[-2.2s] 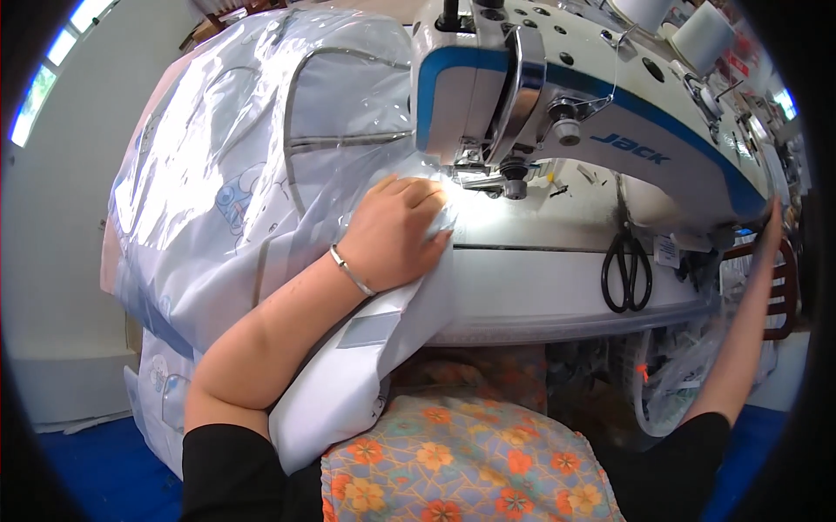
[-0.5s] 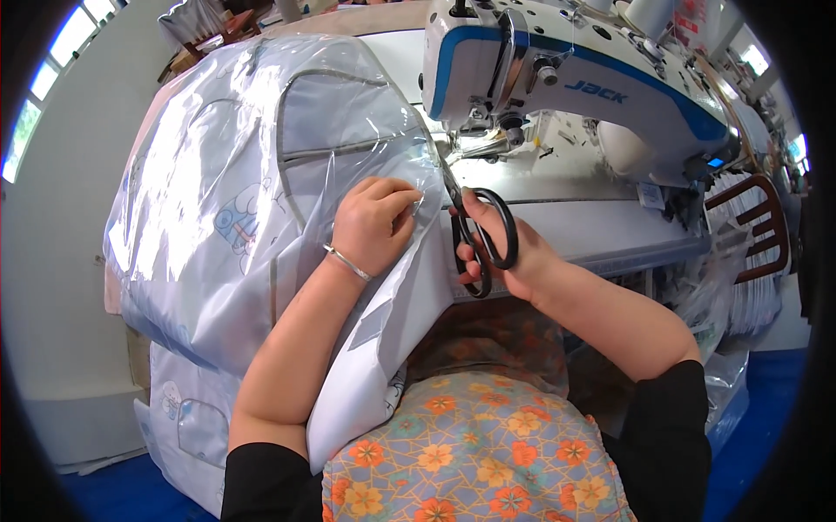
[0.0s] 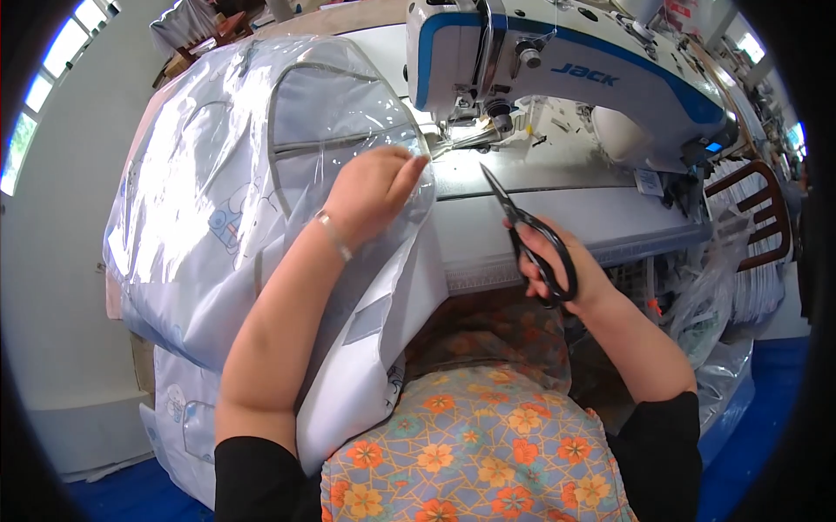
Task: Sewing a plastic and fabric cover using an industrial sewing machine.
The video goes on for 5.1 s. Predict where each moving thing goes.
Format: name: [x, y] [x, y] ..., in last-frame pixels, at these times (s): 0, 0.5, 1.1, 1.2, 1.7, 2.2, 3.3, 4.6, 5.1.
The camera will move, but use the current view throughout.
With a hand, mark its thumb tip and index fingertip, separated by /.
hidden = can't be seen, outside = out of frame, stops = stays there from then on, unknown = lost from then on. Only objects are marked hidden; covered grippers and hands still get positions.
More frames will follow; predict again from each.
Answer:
pale blue fabric and clear plastic cover: [272, 224] [276, 211] [275, 223] [273, 228] [261, 252] [259, 266] [256, 276] [262, 274] [272, 269]
black scissors: [529, 238] [573, 236] [581, 212] [545, 235] [470, 268] [460, 286] [464, 278] [499, 226] [608, 177]
left hand: [425, 174]/[411, 182] [420, 138]/[416, 136] [420, 183]/[405, 158] [417, 207]/[402, 172] [404, 237]/[409, 227] [414, 257]/[420, 246] [417, 268]/[420, 258] [419, 278]/[421, 268] [351, 237]/[365, 233]
right hand: [523, 221]/[505, 229] [566, 239]/[550, 234] [574, 229]/[575, 194] [538, 257]/[535, 223] [460, 247]/[452, 263] [453, 262]/[442, 275] [448, 252]/[441, 274] [491, 200]/[474, 228] [450, 217]/[442, 195]

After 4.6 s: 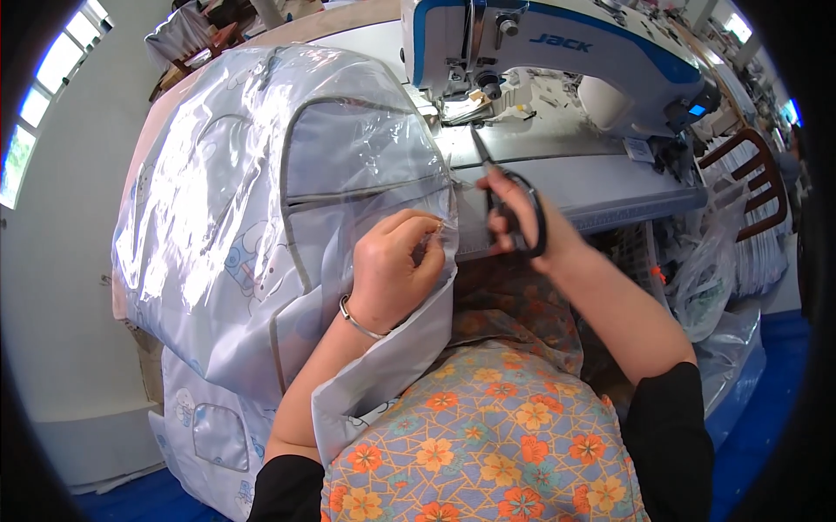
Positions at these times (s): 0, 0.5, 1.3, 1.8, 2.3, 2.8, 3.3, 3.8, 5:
pale blue fabric and clear plastic cover: [281, 241] [292, 234] [305, 211] [297, 236] [301, 224] [308, 223] [302, 221] stops
black scissors: [504, 191] [600, 147] stops
left hand: [433, 240]/[434, 230] [367, 202]/[381, 198] [374, 157]/[409, 168] [423, 180]/[439, 149] [434, 159]/[436, 135] [441, 159]/[439, 137] [441, 159]/[436, 150] [436, 153]/[430, 145] [430, 180]/[444, 151]
right hand: [494, 166]/[480, 197] [458, 188]/[448, 168] [413, 241]/[409, 219] [492, 240]/[478, 220] [473, 200]/[455, 188] [482, 193]/[464, 185] [495, 102]/[490, 83] [497, 100]/[489, 85] [472, 196]/[461, 187]

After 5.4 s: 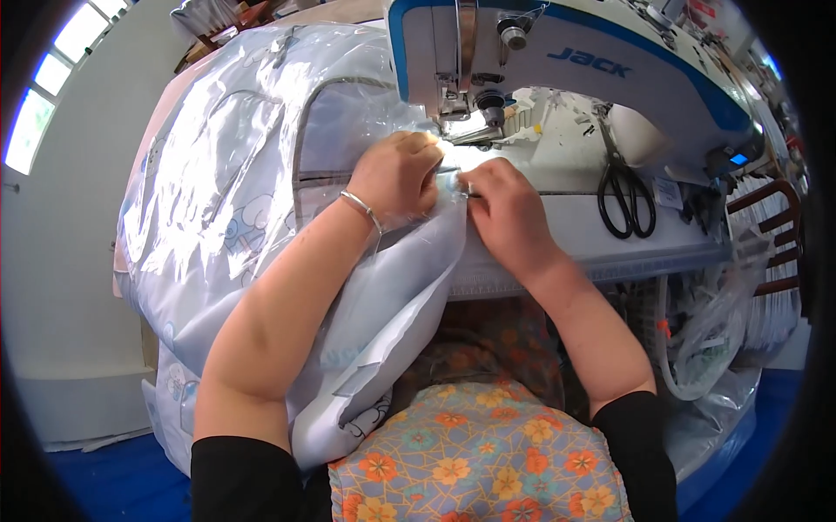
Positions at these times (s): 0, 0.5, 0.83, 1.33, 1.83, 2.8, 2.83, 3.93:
pale blue fabric and clear plastic cover: [287, 219] [283, 225] [284, 222] [282, 211] stops
left hand: [427, 176]/[432, 166] [433, 187]/[445, 156] [434, 186]/[446, 154] [428, 174]/[442, 153] [425, 170]/[436, 161] [423, 186]/[442, 170] [424, 185]/[443, 168] [426, 88]/[444, 74]
right hand: [473, 195]/[461, 179] [470, 162]/[456, 150] [469, 162]/[455, 147] [470, 163]/[455, 150] [455, 187]/[451, 173] [470, 209]/[452, 189] [470, 209]/[452, 189] [490, 193]/[460, 171]

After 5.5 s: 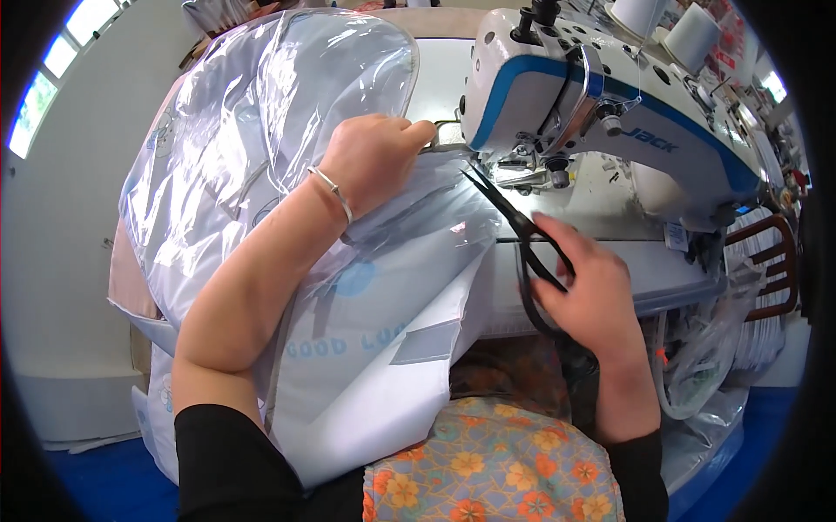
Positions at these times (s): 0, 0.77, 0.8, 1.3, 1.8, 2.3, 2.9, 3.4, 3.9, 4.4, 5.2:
pale blue fabric and clear plastic cover: [294, 228] [304, 229] [305, 229] [298, 218] [300, 214] [296, 215] [290, 219] [288, 220] [288, 221] [292, 218] [312, 242]
black scissors: [526, 241] [510, 221] [513, 221] [524, 233] [521, 234] [525, 229] [495, 224] [494, 225] [494, 222] [617, 272] [640, 241]
left hand: [409, 147]/[420, 142] [417, 153]/[420, 146] [416, 153]/[418, 146] [422, 182]/[428, 173] [422, 198]/[437, 188] [418, 179]/[420, 165] [427, 154]/[435, 161] [426, 151]/[435, 155] [426, 149]/[435, 153] [434, 150]/[432, 158] [480, 455]/[526, 430]
right hand: [539, 287]/[541, 219] [516, 245]/[519, 200] [517, 245]/[522, 202] [536, 262]/[536, 206] [538, 261]/[534, 208] [538, 256]/[538, 203] [502, 251]/[509, 199] [501, 253]/[506, 199] [499, 247]/[503, 195] [614, 292]/[629, 251] [510, 298]/[505, 280]

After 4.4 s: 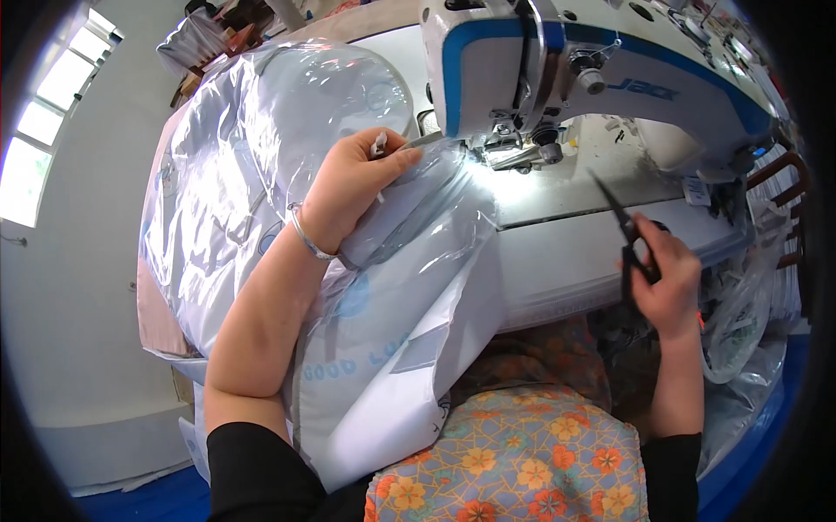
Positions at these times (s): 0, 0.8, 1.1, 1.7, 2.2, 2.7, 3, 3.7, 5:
pale blue fabric and clear plastic cover: [294, 241] [308, 266] [307, 282] [312, 274] [342, 264] [356, 266] [355, 264] [346, 242] [340, 249]
black scissors: [631, 238] [655, 200] stops
left hand: [410, 149]/[411, 156] [501, 453]/[546, 424] [439, 249]/[455, 210] [433, 233]/[432, 182] [440, 245]/[455, 204] [477, 238]/[488, 204] [481, 230]/[492, 198] [469, 196]/[478, 184] [441, 176]/[439, 178]
right hand: [631, 260]/[639, 213] [520, 285]/[511, 267] [499, 340]/[492, 316] [454, 338]/[441, 334] [582, 270]/[553, 265] [541, 265]/[517, 243] [541, 262]/[518, 241] [530, 228]/[498, 203] [489, 211]/[481, 200]

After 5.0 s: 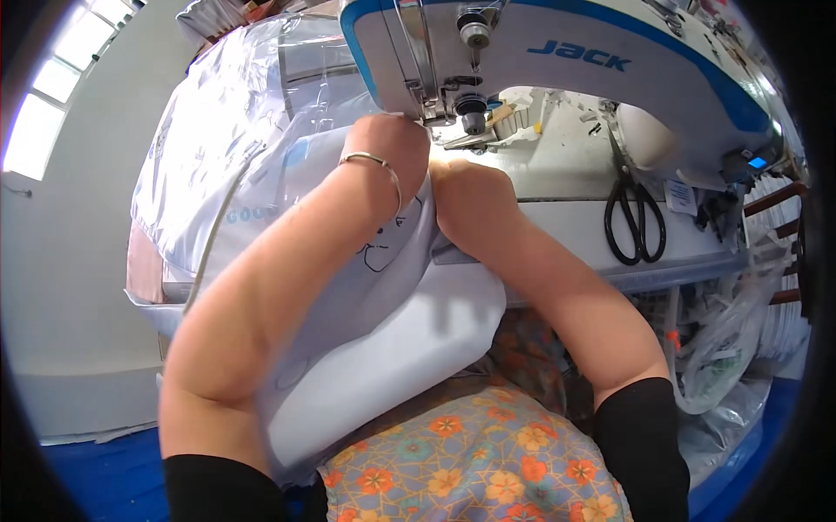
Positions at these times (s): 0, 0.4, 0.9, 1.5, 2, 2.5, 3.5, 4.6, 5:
pale blue fabric and clear plastic cover: [300, 215] [298, 214] [305, 209] [302, 222] [302, 218] [297, 210] [296, 196] [293, 192] [266, 213]
left hand: [400, 153]/[401, 156] [395, 152]/[409, 139] [411, 170]/[412, 170] [417, 175]/[416, 174] [429, 188]/[431, 177] [419, 170]/[417, 173] [421, 177]/[419, 177] [374, 60]/[352, 44] [233, 168]/[226, 166]
right hand: [445, 192]/[439, 180] [458, 196]/[456, 191] [454, 212]/[434, 174] [485, 221]/[455, 198] [477, 222]/[456, 210] [441, 218]/[425, 211] [446, 215]/[436, 200] [457, 217]/[430, 184] [455, 208]/[429, 176]

